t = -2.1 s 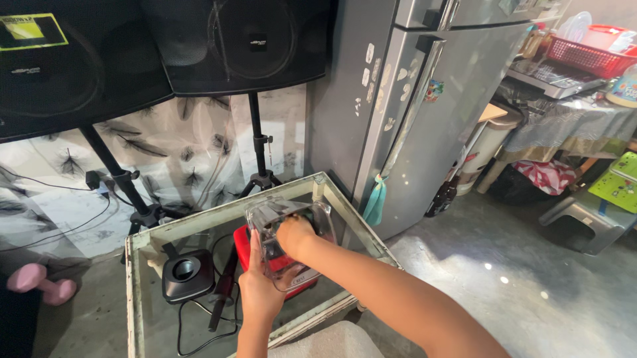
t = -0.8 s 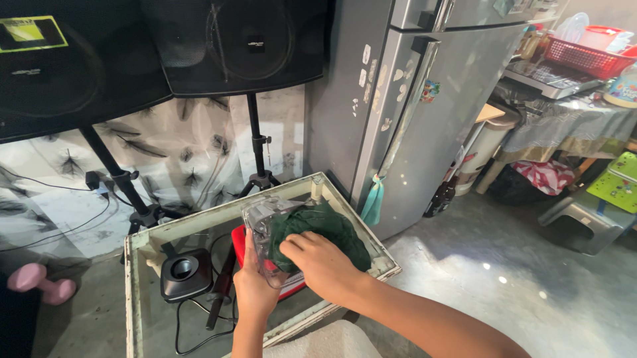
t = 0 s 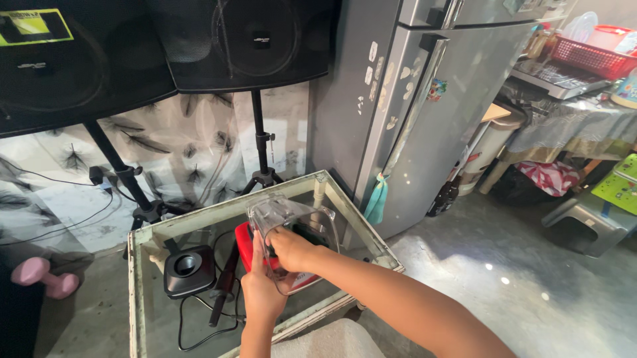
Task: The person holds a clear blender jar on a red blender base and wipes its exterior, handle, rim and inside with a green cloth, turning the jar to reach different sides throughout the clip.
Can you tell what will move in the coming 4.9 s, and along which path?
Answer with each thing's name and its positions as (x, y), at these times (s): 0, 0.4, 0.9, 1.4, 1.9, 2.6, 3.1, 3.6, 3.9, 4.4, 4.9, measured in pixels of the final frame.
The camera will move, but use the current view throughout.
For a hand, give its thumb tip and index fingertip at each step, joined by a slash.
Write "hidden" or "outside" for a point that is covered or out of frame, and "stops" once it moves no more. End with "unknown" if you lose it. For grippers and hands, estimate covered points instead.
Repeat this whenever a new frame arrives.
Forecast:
clear blender jar: (292, 239) (291, 241) (292, 241) (287, 237) (271, 217) (286, 215) (284, 221) (277, 219) (273, 215) stops
dark green cloth: (307, 237) (299, 234) (304, 236) (319, 255) (365, 185) (326, 214) (320, 223) (309, 238) (303, 243) (298, 197) (290, 203)
left hand: (295, 273)/(254, 234) (298, 270)/(254, 233) (299, 273)/(255, 234) (274, 273)/(250, 230) (283, 247)/(263, 230) (290, 244)/(272, 230) (287, 237)/(260, 225) (282, 223)/(248, 218) (275, 216)/(243, 208) (256, 208)/(245, 200) (252, 203)/(243, 197)
right hand: (281, 256)/(266, 237) (268, 246)/(259, 231) (274, 258)/(268, 243) (302, 288)/(286, 282) (386, 202)/(395, 182) (336, 202)/(326, 187) (321, 218)/(320, 200) (304, 249)/(317, 225) (288, 281)/(297, 252) (279, 231)/(279, 201) (271, 231)/(264, 209)

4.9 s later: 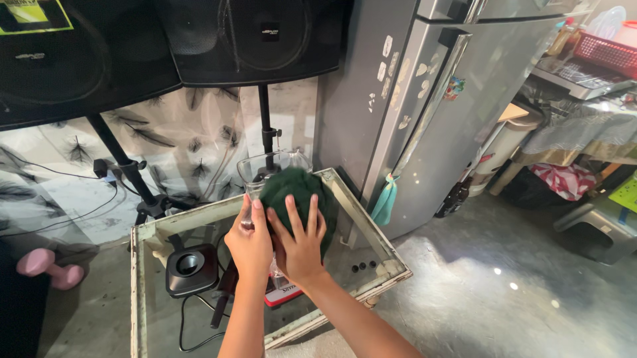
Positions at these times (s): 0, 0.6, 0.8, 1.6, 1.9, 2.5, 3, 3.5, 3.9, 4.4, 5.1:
dark green cloth: (297, 204) (304, 258) (302, 256) (311, 213) (314, 230) (305, 206) (311, 212) (308, 256) (310, 216) (298, 194) (312, 245)
left hand: (257, 203)/(248, 196) (259, 203)/(249, 197) (262, 204)/(248, 198) (280, 210)/(250, 199) (278, 211)/(249, 200) (278, 214)/(250, 202) (273, 209)/(251, 200) (273, 210)/(250, 202) (267, 209)/(251, 202) (247, 211)/(259, 222) (253, 209)/(255, 201)
right hand: (276, 232)/(270, 209) (304, 288)/(285, 272) (301, 282)/(296, 264) (317, 206)/(324, 185) (317, 236)/(322, 217) (303, 218)/(312, 193) (294, 235)/(287, 213) (301, 282)/(293, 264) (299, 243)/(286, 223) (266, 223)/(251, 203) (304, 268)/(302, 249)

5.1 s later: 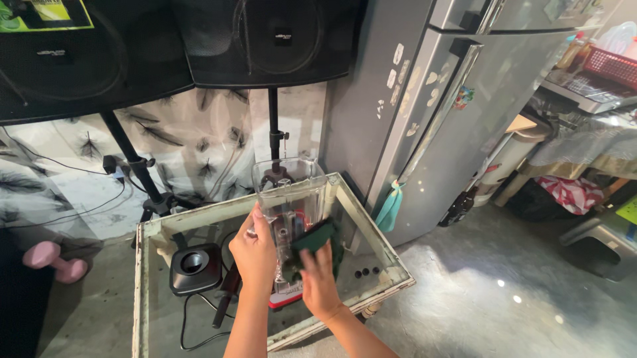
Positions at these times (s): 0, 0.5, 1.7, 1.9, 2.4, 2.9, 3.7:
clear blender jar: (291, 224) (291, 223) (308, 230) (307, 232) (298, 222) (294, 219) (292, 220)
dark green cloth: (315, 249) (326, 233) (322, 264) (320, 270) (308, 261) (305, 258) (313, 215)
left hand: (258, 210)/(259, 202) (266, 211)/(259, 204) (252, 197)/(263, 217) (252, 197)/(264, 213) (252, 190)/(243, 177) (276, 191)/(271, 179) (282, 192)/(274, 189)
right hand: (306, 271)/(305, 251) (327, 210)/(317, 201) (316, 254)/(348, 230) (313, 256)/(347, 233) (296, 249)/(335, 227) (282, 276)/(304, 246) (289, 235)/(292, 208)

